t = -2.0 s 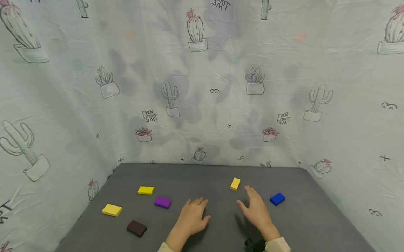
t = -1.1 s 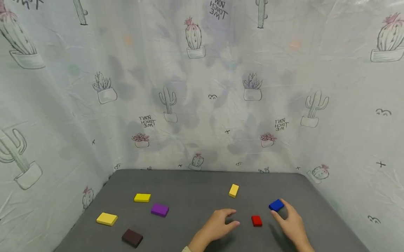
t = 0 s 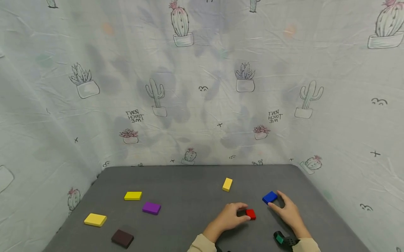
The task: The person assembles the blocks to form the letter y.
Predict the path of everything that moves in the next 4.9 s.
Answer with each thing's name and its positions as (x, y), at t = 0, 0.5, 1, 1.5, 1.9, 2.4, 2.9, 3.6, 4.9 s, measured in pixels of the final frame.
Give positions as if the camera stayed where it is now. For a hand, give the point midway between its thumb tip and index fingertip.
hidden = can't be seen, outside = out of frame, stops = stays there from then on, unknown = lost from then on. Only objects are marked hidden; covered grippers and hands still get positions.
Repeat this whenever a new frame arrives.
small red block: (251, 214) (251, 214) (251, 214) (251, 214) (250, 214) (249, 212) (245, 208) (234, 205) (225, 204)
blue block: (270, 197) (270, 197) (270, 197) (270, 198) (270, 197) (271, 197) (270, 198) (267, 199) (240, 196)
left hand: (248, 215) (251, 216) (253, 217) (253, 217) (252, 218) (250, 216) (248, 212) (235, 209) (226, 207)
right hand: (273, 199) (270, 198) (270, 198) (269, 199) (269, 199) (270, 199) (269, 199) (267, 200) (239, 196)

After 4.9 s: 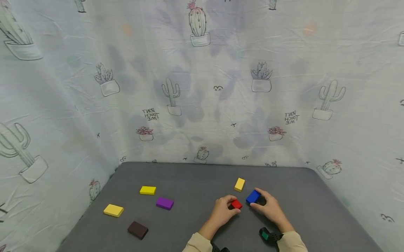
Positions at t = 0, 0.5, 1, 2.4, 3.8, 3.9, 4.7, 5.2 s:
small red block: (237, 204) (233, 204) (231, 203) stops
blue block: (253, 197) (245, 195) (239, 193) (235, 194) stops
left hand: (238, 207) (234, 207) (232, 207) (230, 206) (232, 204) (232, 204) (233, 204) (225, 202)
right hand: (252, 197) (242, 195) (238, 194) (233, 194) stops

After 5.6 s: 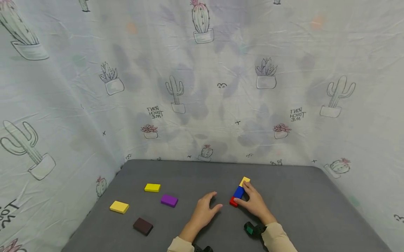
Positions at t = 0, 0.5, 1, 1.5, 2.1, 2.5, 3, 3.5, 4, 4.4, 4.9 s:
purple block: (169, 200) (169, 200) (169, 200) (169, 200) (169, 199) (170, 199) (170, 198) (172, 198) (175, 195) (182, 191) (199, 190)
left hand: (217, 201) (198, 200) (188, 199) (172, 195) (166, 200) (168, 201) (168, 200) (170, 200) (173, 197) (180, 193) (198, 191)

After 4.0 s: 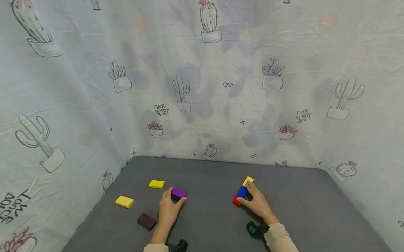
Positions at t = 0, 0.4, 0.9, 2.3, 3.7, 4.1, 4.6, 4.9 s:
purple block: (179, 193) (186, 189) (203, 188) (226, 190) (226, 193) stops
left hand: (177, 195) (184, 191) (201, 189) (225, 191) (224, 193) (214, 191) (185, 184) (171, 180)

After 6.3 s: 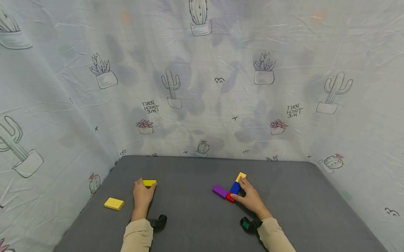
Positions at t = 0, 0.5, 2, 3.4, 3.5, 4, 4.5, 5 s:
bright yellow block: (149, 183) (151, 183) (156, 179) (202, 179) (205, 180) (209, 182) stops
left hand: (144, 182) (146, 183) (153, 180) (201, 179) (203, 180) (208, 183) (206, 184) (193, 197)

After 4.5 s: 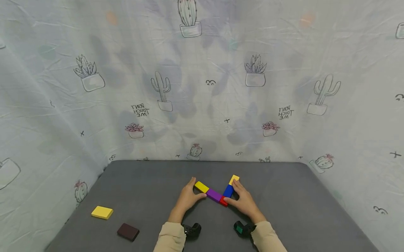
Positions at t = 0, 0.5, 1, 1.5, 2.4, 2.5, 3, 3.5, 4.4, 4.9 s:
dark brown block: (128, 232) (128, 232) (128, 232) (128, 232) (128, 232) (128, 232) (127, 232) (127, 229) (148, 223) (167, 212)
left hand: (198, 188) (185, 202) (158, 207) (130, 220) (124, 236) (124, 236) (124, 235) (125, 234) (145, 224) (166, 213)

